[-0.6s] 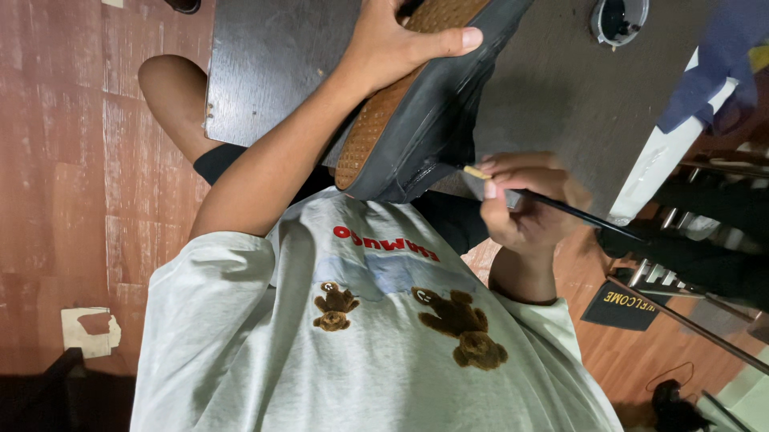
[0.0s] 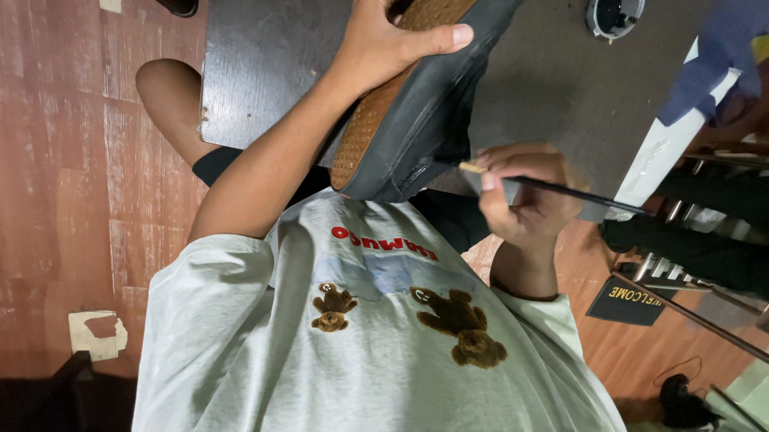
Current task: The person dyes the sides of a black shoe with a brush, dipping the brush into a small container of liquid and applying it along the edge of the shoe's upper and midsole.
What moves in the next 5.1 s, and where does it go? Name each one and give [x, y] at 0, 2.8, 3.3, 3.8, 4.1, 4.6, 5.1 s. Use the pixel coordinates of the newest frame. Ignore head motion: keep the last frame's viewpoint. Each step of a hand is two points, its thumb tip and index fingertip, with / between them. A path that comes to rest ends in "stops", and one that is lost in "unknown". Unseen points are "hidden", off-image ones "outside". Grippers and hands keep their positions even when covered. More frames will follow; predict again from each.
long black paintbrush: [543, 185] [545, 205] [550, 185] [553, 185] [548, 176] [563, 147] [562, 131]
right hand: [484, 173]/[497, 168] [477, 186]/[486, 191] [497, 173]/[508, 176] [497, 171]/[510, 173] [493, 161]/[500, 168] [527, 137]/[521, 142] [515, 128]/[532, 132]

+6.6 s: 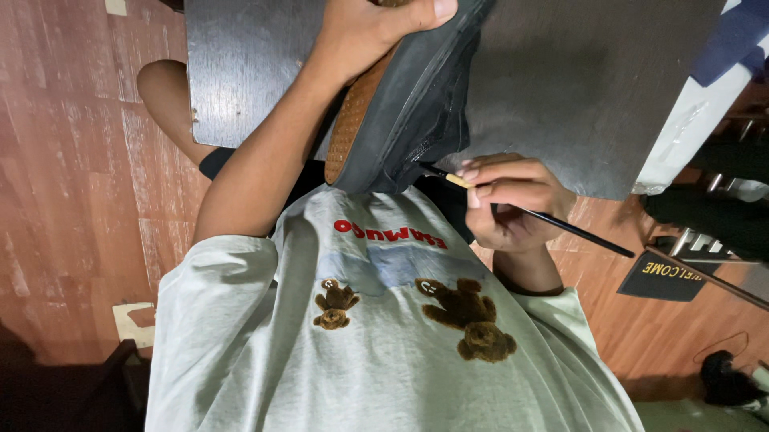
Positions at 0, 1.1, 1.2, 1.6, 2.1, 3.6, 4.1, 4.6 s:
black sneaker with brown sole: [411, 79] [408, 72] [408, 72] outside outside outside outside outside
long black paintbrush: [526, 209] [545, 165] [592, 159] [622, 134] [566, 114] hidden hidden outside
right hand: [469, 189]/[479, 196] [495, 144]/[499, 151] [554, 141]/[564, 146] [614, 125]/[618, 111] [563, 101]/[561, 95] unknown

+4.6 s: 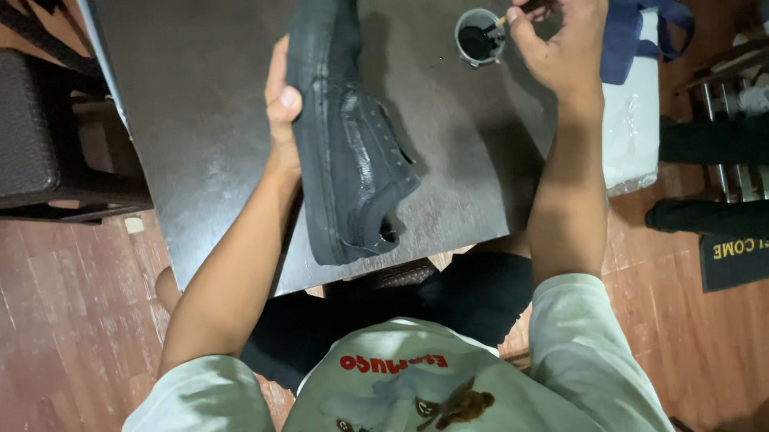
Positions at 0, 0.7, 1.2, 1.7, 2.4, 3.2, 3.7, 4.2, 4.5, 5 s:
black sneaker with brown sole: [340, 120] [344, 129] [328, 124] [352, 133] [350, 118] [338, 100] [293, 67] [305, 57] stops
long black paintbrush: [517, 13] hidden hidden [505, 42] [514, 45] outside outside outside outside outside
left hand: [294, 94]/[311, 40] [301, 94]/[322, 56] [282, 85]/[300, 79] [317, 103]/[330, 47] [311, 96]/[323, 28] [305, 63]/[313, 33] [244, 13]/outside [256, 8]/outside [262, 9]/outside [262, 10]/outside

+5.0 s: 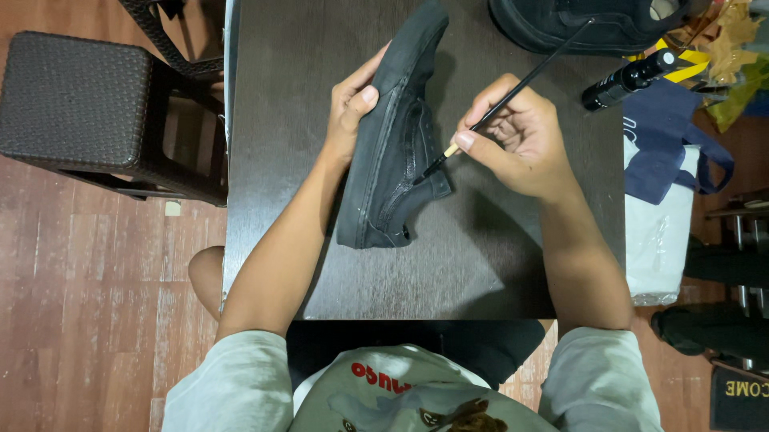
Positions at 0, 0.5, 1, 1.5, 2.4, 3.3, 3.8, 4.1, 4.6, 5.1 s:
black sneaker with brown sole: [394, 130] [395, 130] [395, 130] [394, 130] [392, 137] [389, 134] [390, 136] [393, 136] [396, 134] [394, 147]
long black paintbrush: [502, 102] [503, 97] [507, 91] [513, 87] [506, 94] [510, 90] [621, 80] [623, 113] [599, 110] [643, 109]
left hand: [375, 91]/[394, 45] [375, 91]/[396, 46] [375, 91]/[396, 47] [375, 91]/[396, 48] [373, 94]/[402, 58] [372, 94]/[395, 50] [370, 94]/[396, 50] [368, 94]/[402, 72] [370, 95]/[405, 72] [380, 104]/[408, 66]
right hand: [455, 133]/[473, 123] [458, 128]/[475, 118] [459, 122]/[478, 112] [464, 118]/[483, 107] [470, 108]/[488, 99] [473, 103]/[491, 95] [584, 83]/[599, 78] [586, 108]/[594, 110] [566, 119]/[571, 120] [600, 105]/[616, 106]

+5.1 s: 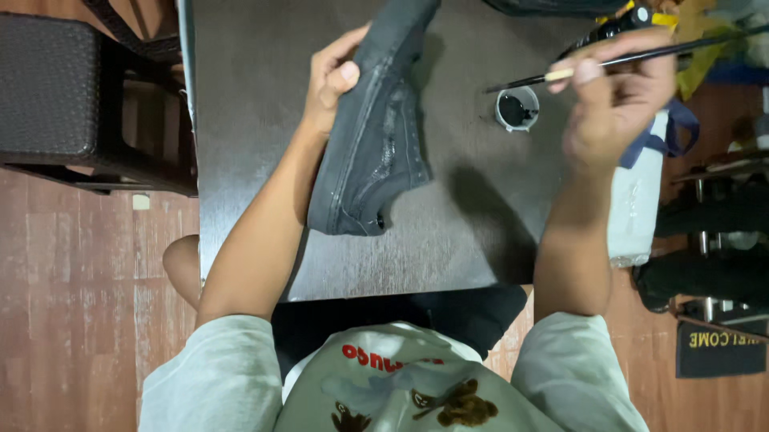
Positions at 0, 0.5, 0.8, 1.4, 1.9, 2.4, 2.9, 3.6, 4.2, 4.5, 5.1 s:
long black paintbrush: [625, 59] [509, 110] [506, 110] [501, 109] [506, 109] [509, 109] [513, 109] [524, 98] [519, 96] [513, 104] [520, 101]
right hand: [582, 57]/[598, 58] [454, 122]/[468, 120] [445, 121]/[460, 119] [448, 118]/[462, 116] [445, 116]/[461, 112] [454, 107]/[469, 108] [458, 110]/[470, 109] [474, 94]/[486, 95] [471, 87]/[481, 88] [464, 99]/[473, 98] [469, 99]/[480, 99]

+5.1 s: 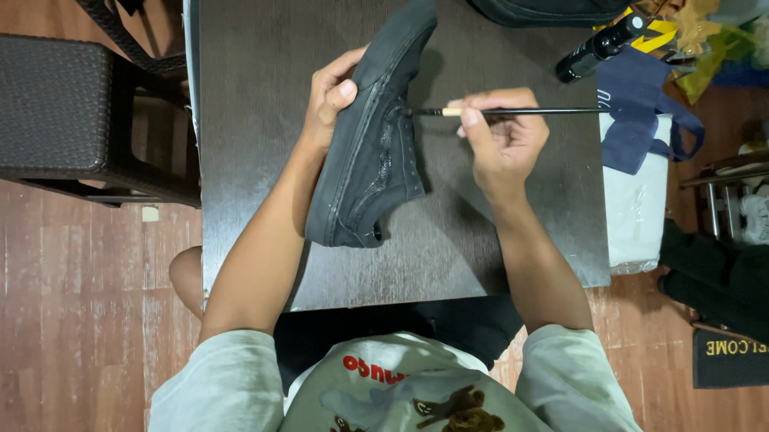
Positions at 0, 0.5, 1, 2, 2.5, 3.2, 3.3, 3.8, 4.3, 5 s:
long black paintbrush: [512, 112] [505, 123] [494, 129] [501, 117] [512, 107] [517, 111] [515, 106] [500, 129] [514, 119] [500, 120]
right hand: [463, 110]/[473, 111] [451, 125]/[461, 124] [439, 136]/[448, 132] [457, 113]/[465, 114] [463, 107]/[467, 107] [470, 107]/[475, 107] [471, 103]/[476, 103] [443, 136]/[448, 137] [459, 125]/[468, 121] [450, 126]/[457, 126]

